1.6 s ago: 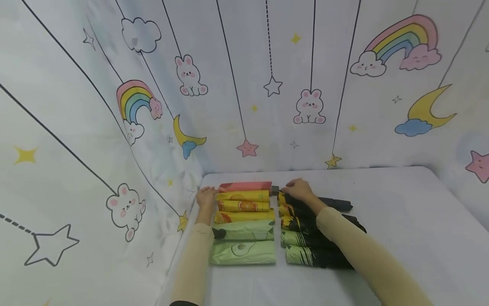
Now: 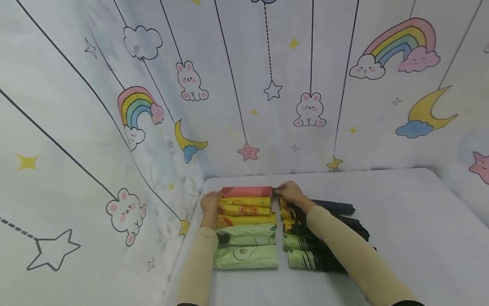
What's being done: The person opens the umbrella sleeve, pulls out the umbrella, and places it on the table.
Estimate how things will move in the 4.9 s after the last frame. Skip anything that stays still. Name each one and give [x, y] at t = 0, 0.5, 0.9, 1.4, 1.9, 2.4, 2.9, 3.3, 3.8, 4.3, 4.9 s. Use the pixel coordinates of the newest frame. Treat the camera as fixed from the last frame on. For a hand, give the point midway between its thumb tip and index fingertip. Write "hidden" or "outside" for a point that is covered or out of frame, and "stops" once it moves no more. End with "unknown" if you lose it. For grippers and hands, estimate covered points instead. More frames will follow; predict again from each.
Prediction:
black folded umbrella with pink trim: [276, 192] [275, 186] [276, 185] [277, 184] [277, 183] [279, 182] [281, 183] [283, 182] [286, 183] [288, 182] [291, 182]
right hand: [279, 191] [280, 184] [281, 182] [284, 180] [287, 179] [291, 177] [295, 177] [299, 177] [304, 178] [309, 177] [312, 177]

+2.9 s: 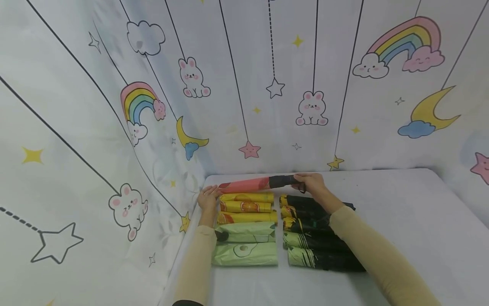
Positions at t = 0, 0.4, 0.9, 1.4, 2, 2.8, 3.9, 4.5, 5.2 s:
black folded umbrella with pink trim: [282, 181] [285, 181] [287, 181] [289, 181] [292, 181] [296, 181] [307, 186] [313, 190] [315, 192]
right hand: [297, 176] [300, 176] [305, 176] [310, 176] [314, 175] [323, 176] [342, 181] [347, 186] [350, 190]

